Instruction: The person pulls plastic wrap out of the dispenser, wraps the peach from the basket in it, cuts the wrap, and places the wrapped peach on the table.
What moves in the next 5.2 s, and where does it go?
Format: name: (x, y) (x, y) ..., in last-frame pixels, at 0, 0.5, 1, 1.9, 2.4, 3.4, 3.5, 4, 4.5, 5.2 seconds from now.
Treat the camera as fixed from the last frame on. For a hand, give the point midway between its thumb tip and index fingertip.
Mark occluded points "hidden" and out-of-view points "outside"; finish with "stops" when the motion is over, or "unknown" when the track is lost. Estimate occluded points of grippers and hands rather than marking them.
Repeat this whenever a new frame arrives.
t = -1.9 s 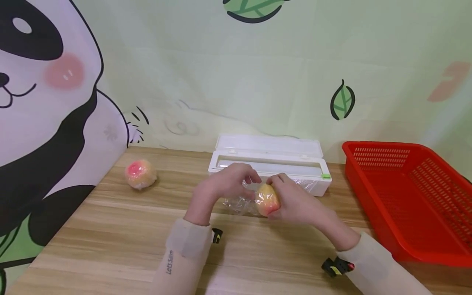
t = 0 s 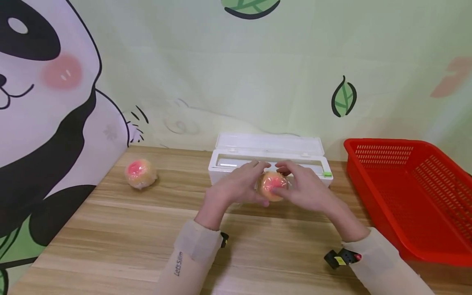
yellow-pink peach: (274, 186) (273, 183) (273, 182) (273, 177) (273, 175) (270, 170) (270, 170) (272, 166) (272, 163) (271, 160)
clear plastic wrap sheet: (260, 188) (264, 186) (284, 184) (260, 180) (255, 176) (250, 173) (250, 173) (249, 168) (250, 163) (250, 160)
left hand: (264, 182) (264, 180) (263, 180) (262, 174) (256, 171) (232, 168) (231, 168) (228, 160) (214, 162) (220, 165)
right hand: (267, 177) (280, 174) (293, 176) (270, 181) (269, 179) (266, 172) (265, 171) (265, 169) (265, 164) (265, 161)

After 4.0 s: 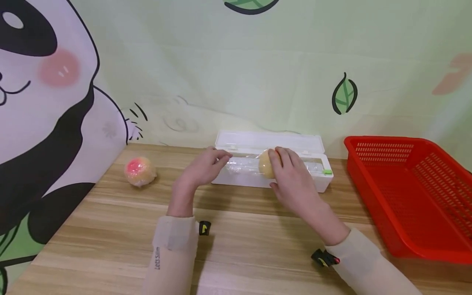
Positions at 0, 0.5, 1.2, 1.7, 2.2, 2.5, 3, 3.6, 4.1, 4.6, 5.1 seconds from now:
yellow-pink peach: (271, 164) (272, 161) (271, 158) (271, 158) (271, 156) (271, 153) (271, 151) (272, 149) (273, 149) (275, 149) (277, 151)
clear plastic wrap sheet: (249, 166) (250, 161) (250, 158) (249, 157) (249, 155) (249, 153) (249, 152) (250, 149) stops
left hand: (228, 158) (213, 160) (220, 163) stops
right hand: (265, 167) (264, 162) (265, 159) (265, 158) (265, 156) (266, 154) (266, 151) (268, 149) (269, 148) (270, 150) (272, 151)

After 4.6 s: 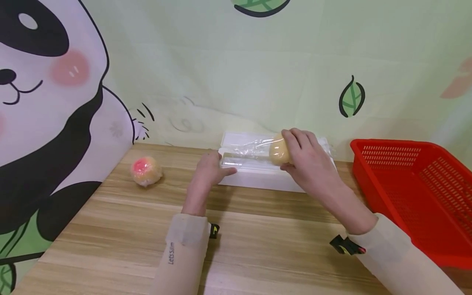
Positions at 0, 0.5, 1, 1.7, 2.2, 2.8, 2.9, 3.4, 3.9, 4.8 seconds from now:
yellow-pink peach: (282, 151) (284, 152) (284, 149) (286, 153) (285, 169) (281, 191) (280, 194) (276, 205) (275, 205) (275, 198)
clear plastic wrap sheet: (258, 150) (260, 151) (259, 150) (258, 153) (256, 170) (255, 189) (255, 192) (255, 198) (254, 199) (254, 192)
right hand: (277, 152) (279, 152) (278, 149) (280, 154) (280, 167) (276, 191) (275, 194) (271, 202) (270, 202) (269, 193)

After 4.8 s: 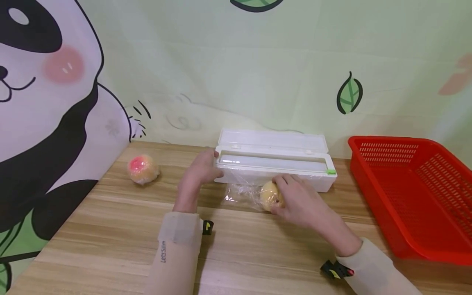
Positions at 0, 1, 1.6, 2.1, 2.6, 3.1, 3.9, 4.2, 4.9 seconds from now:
yellow-pink peach: (272, 196) (271, 188) (271, 185) (273, 182) (273, 177) (275, 172) (275, 166) (276, 164) (277, 157)
clear plastic wrap sheet: (251, 190) (251, 182) (251, 181) (252, 179) (252, 175) (254, 170) (254, 165) (255, 163) (255, 157)
right hand: (267, 191) (267, 181) (266, 179) (266, 178) (265, 181) (269, 171) (269, 167) (269, 164) (269, 160)

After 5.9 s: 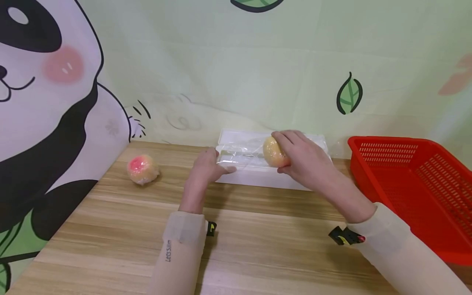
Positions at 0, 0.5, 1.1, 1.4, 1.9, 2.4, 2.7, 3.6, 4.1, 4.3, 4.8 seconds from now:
yellow-pink peach: (277, 152) (278, 149) (279, 150) (279, 155) (277, 182) (274, 195) (273, 196) (271, 202) (274, 205) (276, 207) (277, 209)
clear plastic wrap sheet: (254, 152) (254, 151) (255, 151) (255, 157) (253, 181) (252, 192) (251, 193) (259, 202) (269, 203) (272, 203) (285, 204)
left hand: (225, 164) (226, 163) (226, 164) (225, 163) (217, 161) (217, 160) (236, 159) (264, 197) (264, 200) (264, 201) (266, 204)
right hand: (270, 153) (270, 152) (271, 154) (272, 159) (269, 180) (267, 193) (266, 194) (264, 197) (271, 199) (275, 198) (314, 170)

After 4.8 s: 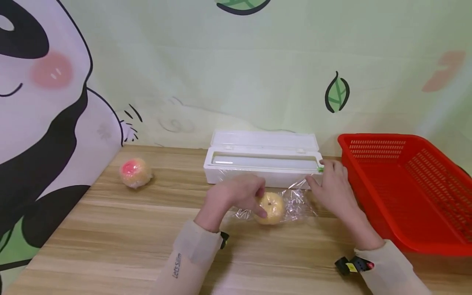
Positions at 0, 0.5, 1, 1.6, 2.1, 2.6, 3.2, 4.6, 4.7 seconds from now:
left hand: (259, 203) (264, 192) (274, 189) (290, 179) (297, 167) (310, 168) (311, 171) (306, 176) (305, 176)

